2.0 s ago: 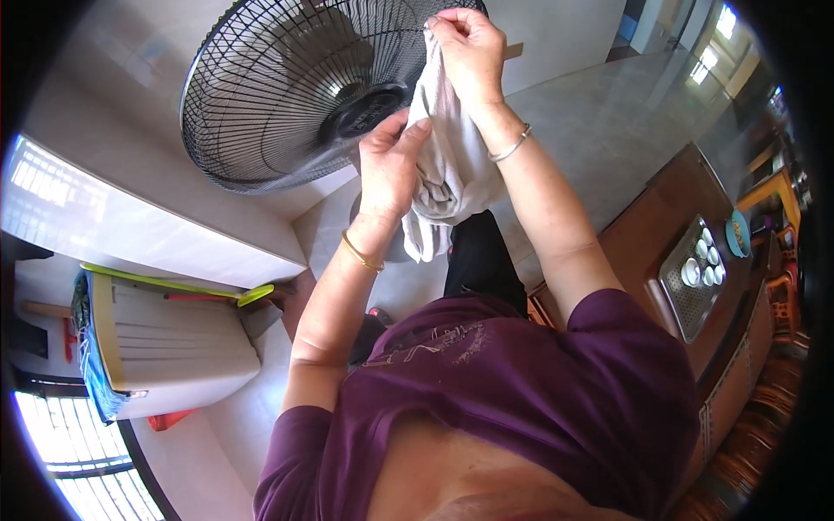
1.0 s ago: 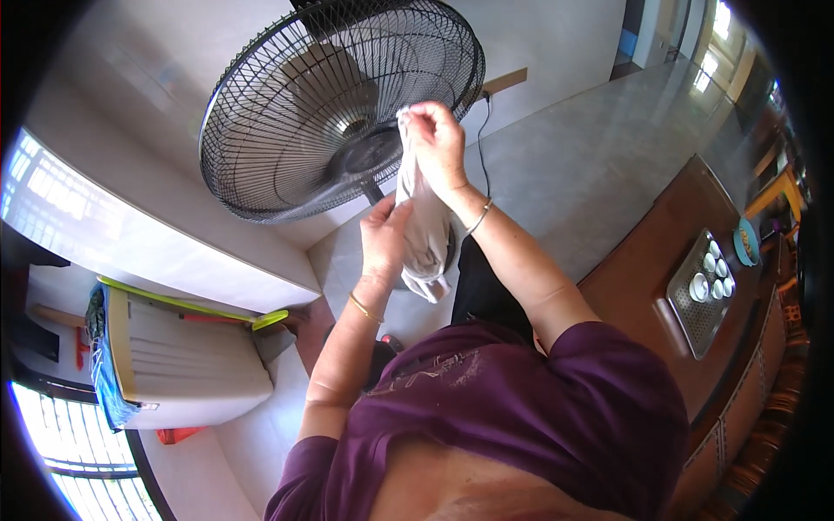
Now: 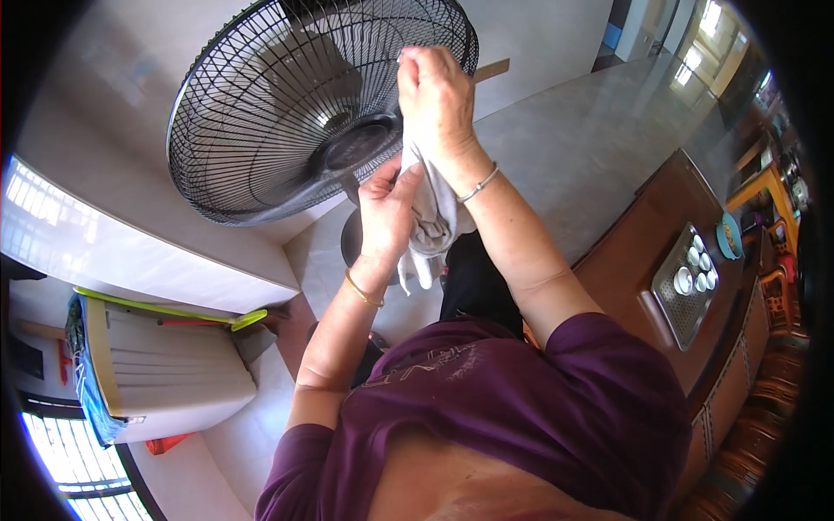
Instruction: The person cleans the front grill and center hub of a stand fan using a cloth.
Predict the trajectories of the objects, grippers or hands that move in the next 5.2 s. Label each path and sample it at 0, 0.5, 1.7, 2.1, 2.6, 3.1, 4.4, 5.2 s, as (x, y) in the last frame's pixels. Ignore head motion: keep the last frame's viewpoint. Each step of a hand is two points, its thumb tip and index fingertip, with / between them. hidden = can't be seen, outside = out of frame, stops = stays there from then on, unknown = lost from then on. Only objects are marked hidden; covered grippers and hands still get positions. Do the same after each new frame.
white cleaning cloth: (431, 202) (435, 181) (454, 142) (464, 136) (458, 142) (466, 131) (475, 132) (472, 143)
left hand: (416, 166)/(421, 154) (416, 154)/(421, 140) (435, 108)/(437, 94) (443, 122)/(445, 105) (443, 124)/(446, 107) (447, 120)/(450, 103) (457, 101)/(460, 87) (458, 126)/(461, 111)
right hand: (406, 59)/(410, 54) (412, 41)/(418, 34) outside outside outside outside outside (425, 9)/(419, 9)

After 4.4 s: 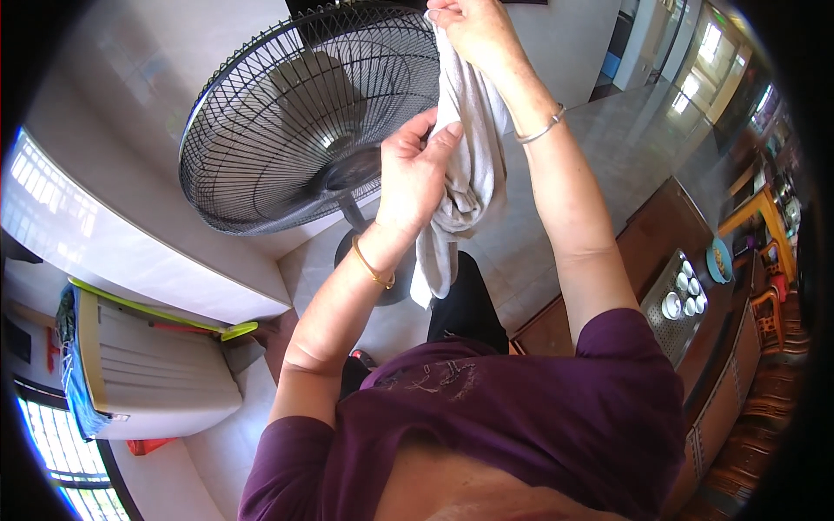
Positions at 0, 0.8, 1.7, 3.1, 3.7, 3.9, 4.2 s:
white cleaning cloth: (472, 156) (468, 167) (438, 197) (372, 284) (385, 254) (399, 244) (436, 208)
left hand: (456, 126)/(460, 113) (456, 150)/(459, 136) (420, 181)/(421, 169) (356, 233)/(361, 221) (344, 211)/(348, 202) (358, 200)/(359, 184) (405, 160)/(412, 146)
right hand: (436, 9)/(433, 7) (432, 36)/(427, 36) (436, 90)/(430, 68) (366, 226)/(341, 198) (412, 198)/(399, 185) (427, 187)/(413, 182) (461, 138)/(443, 124)

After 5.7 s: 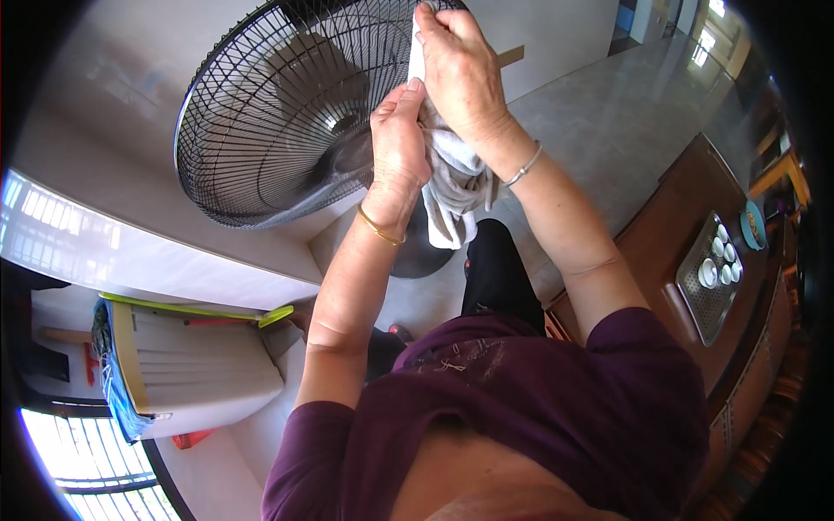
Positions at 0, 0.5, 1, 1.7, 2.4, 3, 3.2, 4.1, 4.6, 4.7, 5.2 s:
white cleaning cloth: (450, 163) (433, 212) (445, 182) (475, 112) (452, 143) (436, 154) (429, 158) (396, 216) (401, 225) (402, 226) (427, 200)
left hand: (415, 80)/(430, 83) (397, 145)/(413, 140) (431, 126)/(439, 126) (452, 37)/(460, 42) (439, 82)/(450, 82) (418, 109)/(429, 106) (410, 115)/(417, 111) (370, 180)/(378, 179) (372, 178)/(380, 186) (375, 177)/(383, 183) (399, 151)/(408, 158)
right hand: (425, 38)/(423, 8) (396, 113)/(387, 85) (448, 68)/(441, 51) outside (450, 21)/(447, 11) (446, 50)/(446, 39) (439, 61)/(442, 50) (391, 139)/(389, 130) (386, 135)/(387, 128) (381, 136)/(387, 128) (417, 103)/(419, 93)

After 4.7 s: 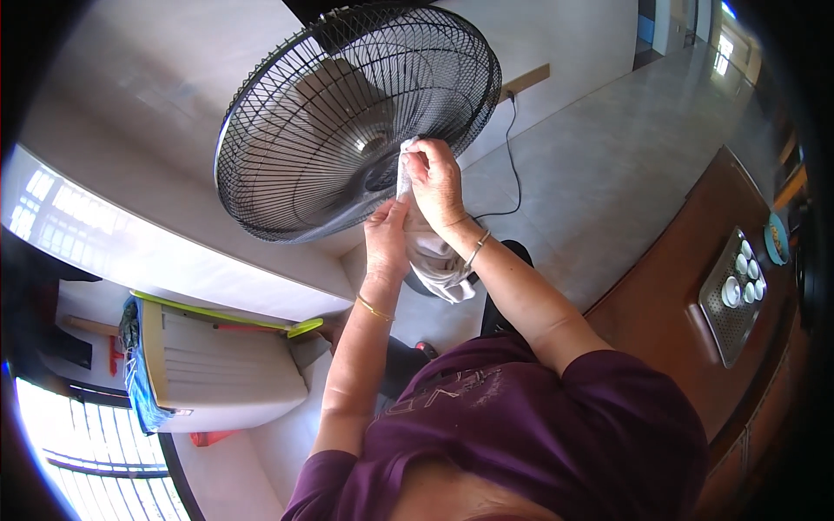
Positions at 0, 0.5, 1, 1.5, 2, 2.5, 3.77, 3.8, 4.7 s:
white cleaning cloth: (427, 244) (452, 219) (479, 172) (486, 153) (491, 157) (464, 193) (437, 252) (434, 254) (426, 274)
left hand: (402, 196)/(411, 202) (425, 172)/(434, 178) (455, 109)/(466, 112) (454, 75)/(463, 82) (453, 92)/(456, 89) (439, 121)/(445, 115) (417, 231)/(419, 218) (411, 232)/(413, 220) (375, 226)/(379, 228)
right hand: (408, 157)/(414, 148) (441, 124)/(443, 114) (461, 47)/(462, 35) (445, 10)/(446, 12) (453, 33)/(448, 27) (454, 70)/(450, 43) (428, 174)/(413, 156) (428, 175)/(413, 156) (438, 263)/(429, 248)

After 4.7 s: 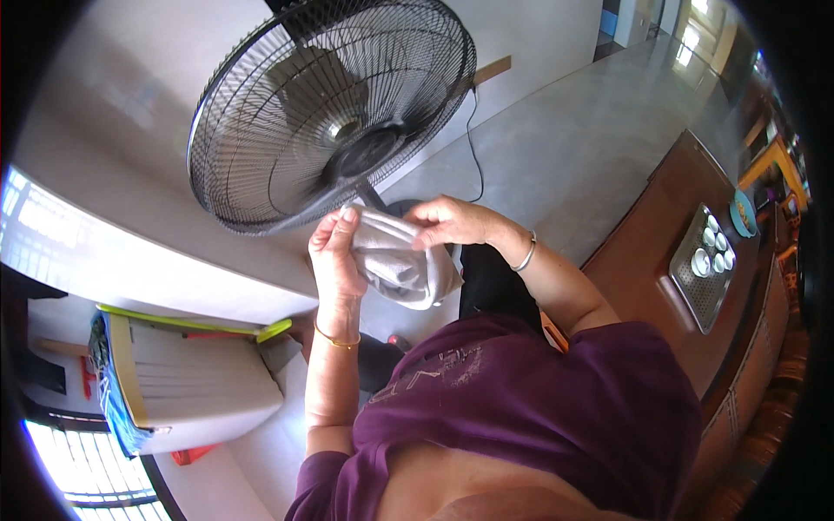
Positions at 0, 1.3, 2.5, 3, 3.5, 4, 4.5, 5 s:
white cleaning cloth: (400, 258) (469, 138) (467, 154) (448, 190) (420, 218) (427, 235) (449, 198) (356, 214)
left hand: (347, 211)/(351, 213) (452, 84)/(453, 76) (453, 89)/(460, 80) (423, 126)/(432, 117) (397, 162)/(400, 152) (406, 194)/(409, 189) (430, 188)/(410, 166) (431, 267)/(432, 259)
right hand: (411, 246)/(400, 233) (432, 25)/(436, 19) (445, 30)/(438, 6) (419, 71)/(419, 42) (390, 127)/(408, 86) (394, 154)/(386, 130) (468, 104)/(449, 94) (333, 99)/(297, 87)

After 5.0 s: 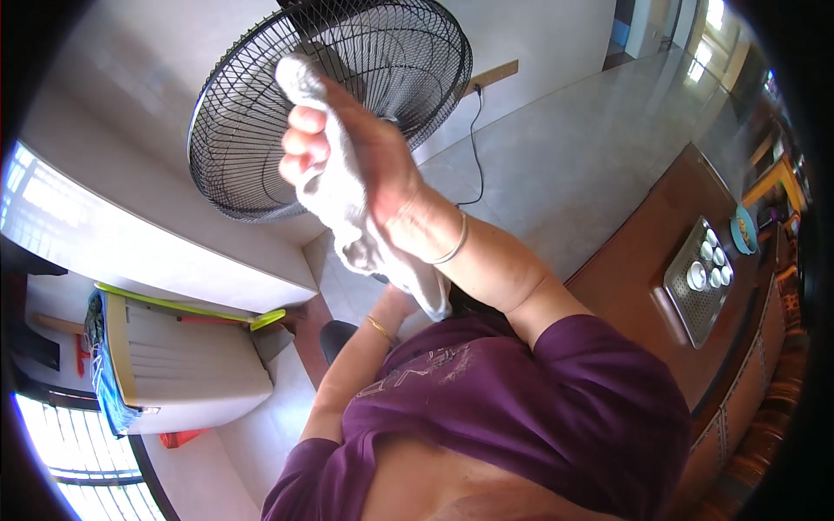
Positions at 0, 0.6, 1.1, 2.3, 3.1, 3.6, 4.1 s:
white cleaning cloth: (345, 202) (379, 238) (361, 247) (393, 278) (378, 256) (450, 181) (475, 131)
left hand: (426, 264)/(427, 256) (417, 237)/(440, 220) (318, 207)/(344, 152) (350, 259)/(335, 242) (277, 206)/(287, 206) (361, 178)/(361, 161) (472, 108)/(469, 95)
right hand: (331, 90)/(297, 78) (290, 181)/(261, 149) (438, 233)/(421, 241) (377, 230)/(380, 229) (454, 264)/(446, 255) (520, 73)/(501, 68) (458, 2)/outside

